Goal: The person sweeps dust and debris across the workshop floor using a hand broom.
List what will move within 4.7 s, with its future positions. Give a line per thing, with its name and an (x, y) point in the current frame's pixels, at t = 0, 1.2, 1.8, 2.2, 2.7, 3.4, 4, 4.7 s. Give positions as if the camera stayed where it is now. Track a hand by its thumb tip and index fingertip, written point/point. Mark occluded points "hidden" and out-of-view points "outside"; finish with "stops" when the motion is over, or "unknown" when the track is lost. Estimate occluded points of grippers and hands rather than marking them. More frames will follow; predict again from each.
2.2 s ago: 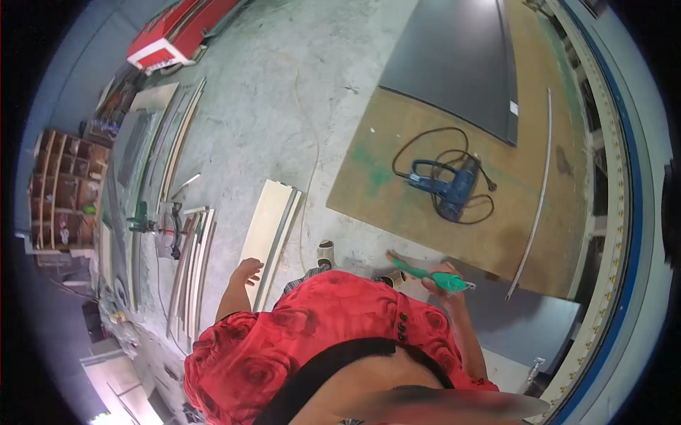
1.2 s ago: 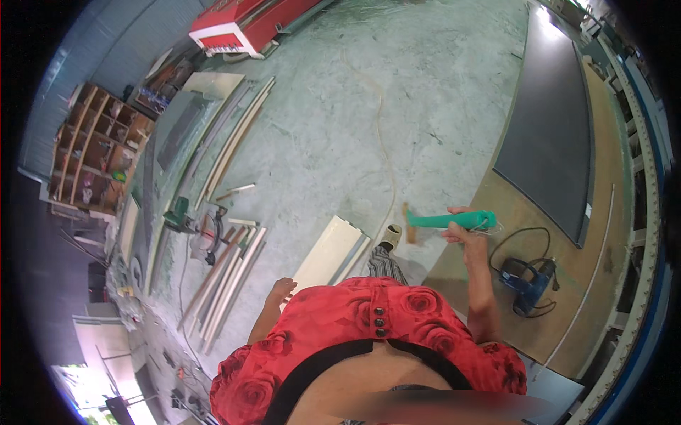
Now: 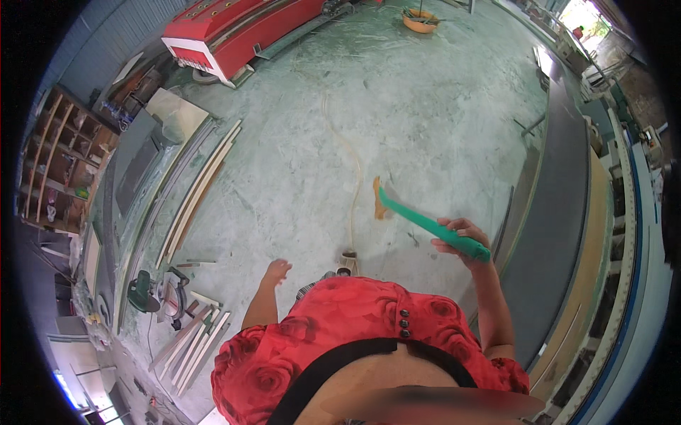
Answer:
green-handled broom: (424, 222) (412, 57) (396, 27) (380, 20) (358, 23) (364, 18) (375, 3) (375, 23)
left hand: (290, 266)/(287, 264) (426, 66)/(426, 73) (408, 33)/(408, 36) (391, 26)/(390, 28) (367, 26)/(367, 30) (379, 20)/(377, 24) (388, 6)/(386, 9) (385, 28)/(386, 31)
right hand: (463, 238)/(452, 227) (446, 64)/(439, 66) (426, 24)/(419, 27) (409, 13)/(404, 17) (383, 9)/(377, 14) (386, 7)/(385, 10) outside/(390, 1) (392, 11)/(391, 15)

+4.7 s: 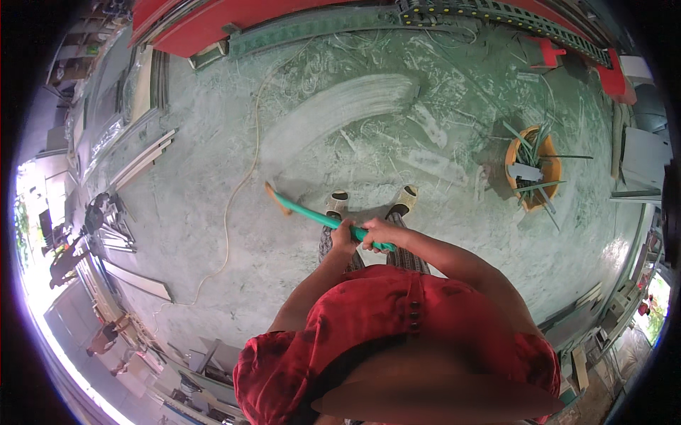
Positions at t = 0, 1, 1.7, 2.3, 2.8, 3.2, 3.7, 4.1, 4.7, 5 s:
green-handled broom: (319, 218) (458, 155) (412, 203) (489, 168) (443, 221) (472, 193) (466, 167) (331, 178) (381, 125) (423, 106)
left hand: (351, 219)/(350, 222) (485, 185)/(479, 185) (434, 211)/(433, 212) (506, 190)/(502, 192) (474, 231)/(473, 237) (495, 207)/(492, 212) (501, 194)/(499, 199) (367, 179)/(369, 183) (430, 147)/(427, 152) (461, 141)/(456, 144)
right hand: (366, 245)/(362, 239) (489, 222)/(487, 204) (459, 242)/(453, 233) (517, 228)/(516, 219) (504, 265)/(495, 253) (514, 242)/(511, 231) (524, 243)/(518, 223) (393, 203)/(383, 194) (440, 172)/(434, 160) (461, 167)/(458, 156)

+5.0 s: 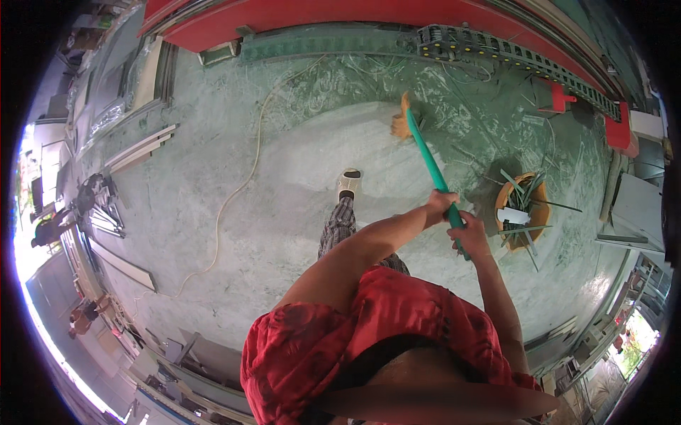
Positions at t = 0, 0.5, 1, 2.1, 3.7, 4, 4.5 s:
green-handled broom: (429, 163) (330, 148) (317, 142) (304, 121) (383, 120) (410, 141) (417, 146)
left hand: (458, 199)/(453, 200) (378, 177)/(366, 177) (359, 166)/(356, 169) (344, 146)/(333, 147) (385, 152)/(379, 150) (407, 173)/(401, 171) (408, 180)/(402, 177)
right hand: (452, 233)/(452, 220) (387, 219)/(382, 196) (364, 187)/(362, 177) (346, 171)/(344, 158) (381, 171)/(379, 168) (404, 192)/(403, 187) (407, 196)/(406, 191)

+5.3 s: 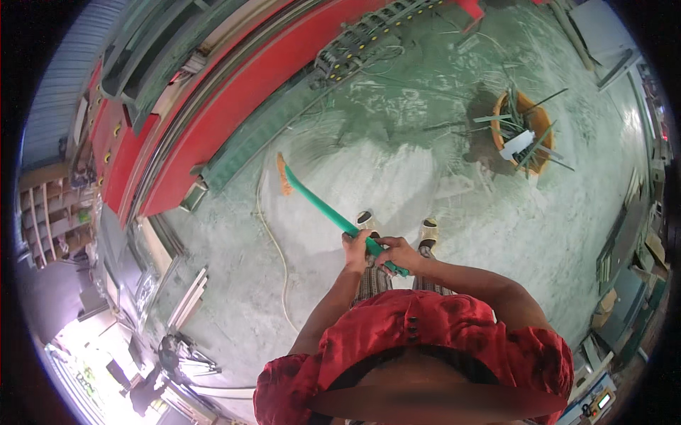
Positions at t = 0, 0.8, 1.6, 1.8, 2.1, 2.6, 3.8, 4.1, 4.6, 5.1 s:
green-handled broom: (329, 211) (382, 162) (327, 211) (322, 199) (364, 152) (400, 131) (437, 137) (443, 144) (479, 130) (451, 149)
left hand: (368, 229)/(358, 229) (420, 189)/(414, 191) (370, 217)/(364, 218) (356, 198)/(354, 204) (398, 165)/(395, 171) (434, 164)/(426, 167) (456, 182)/(444, 178) (472, 188)/(457, 186) (378, 207)/(369, 206) (304, 273)/(302, 280)
right hand: (380, 259)/(373, 243) (421, 215)/(418, 208) (385, 243)/(377, 235) (368, 218)/(363, 215) (412, 179)/(406, 178) (450, 178)/(441, 175) (472, 193)/(463, 190) (485, 216)/(479, 202) (488, 211)/(494, 192) (445, 208)/(449, 199)

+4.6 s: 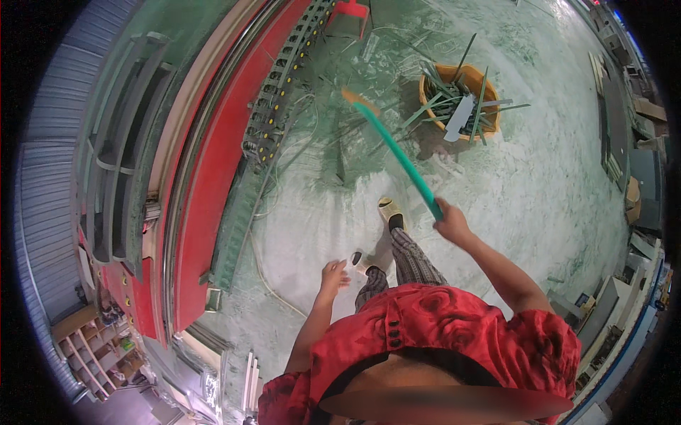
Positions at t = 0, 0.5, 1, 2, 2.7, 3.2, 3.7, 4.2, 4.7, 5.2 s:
green-handled broom: (396, 151) (383, 179) (391, 211) (449, 191) (380, 213) (466, 224) (389, 236) (398, 235) (508, 211) (465, 183)
left hand: (345, 261)/(341, 261) (319, 332)/(321, 338) (309, 323)/(309, 329) (300, 324)/(301, 327) (304, 324)/(305, 326) (308, 320)/(307, 319) (308, 325)/(309, 325) (305, 320)/(305, 319) (301, 290)/(297, 288) (308, 294)/(302, 291)
right hand: (439, 222)/(439, 201) (403, 235)/(404, 224) (436, 277)/(434, 258) (436, 225)/(440, 224) (400, 257)/(400, 246) (462, 266)/(466, 261) (396, 273)/(401, 272) (427, 286)/(427, 276) (500, 239)/(502, 240) (450, 211)/(452, 211)

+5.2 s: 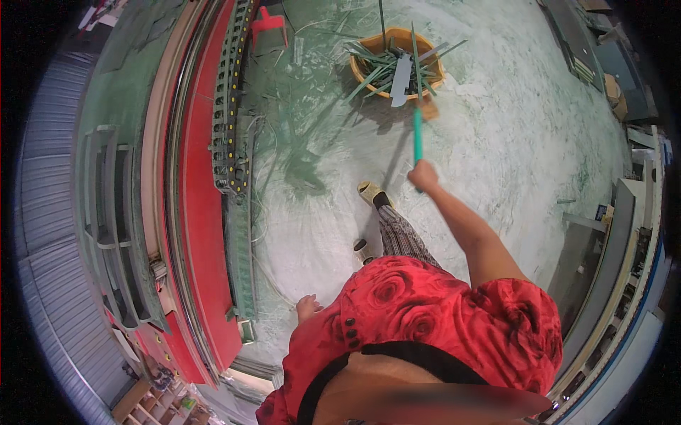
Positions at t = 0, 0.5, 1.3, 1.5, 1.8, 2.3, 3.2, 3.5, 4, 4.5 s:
green-handled broom: (418, 140) (340, 206) (468, 174) (448, 177) (368, 207) (379, 216) (383, 237) (343, 251) (440, 223) (423, 202)
left hand: (313, 295)/(309, 294) (306, 314)/(304, 309) (291, 306)/(288, 301) (289, 303)/(288, 302) (294, 305)/(291, 301) (294, 311)/(293, 309) (299, 320)/(297, 317) (301, 325)/(299, 325) (312, 319)/(312, 321) (312, 329)/(309, 328)
right hand: (414, 173)/(417, 172) (366, 249)/(367, 240) (462, 204)/(466, 201) (439, 208)/(444, 204) (387, 252)/(391, 246) (415, 256)/(413, 242) (382, 267)/(387, 262) (362, 275)/(364, 271) (450, 265)/(450, 254) (414, 235)/(419, 231)

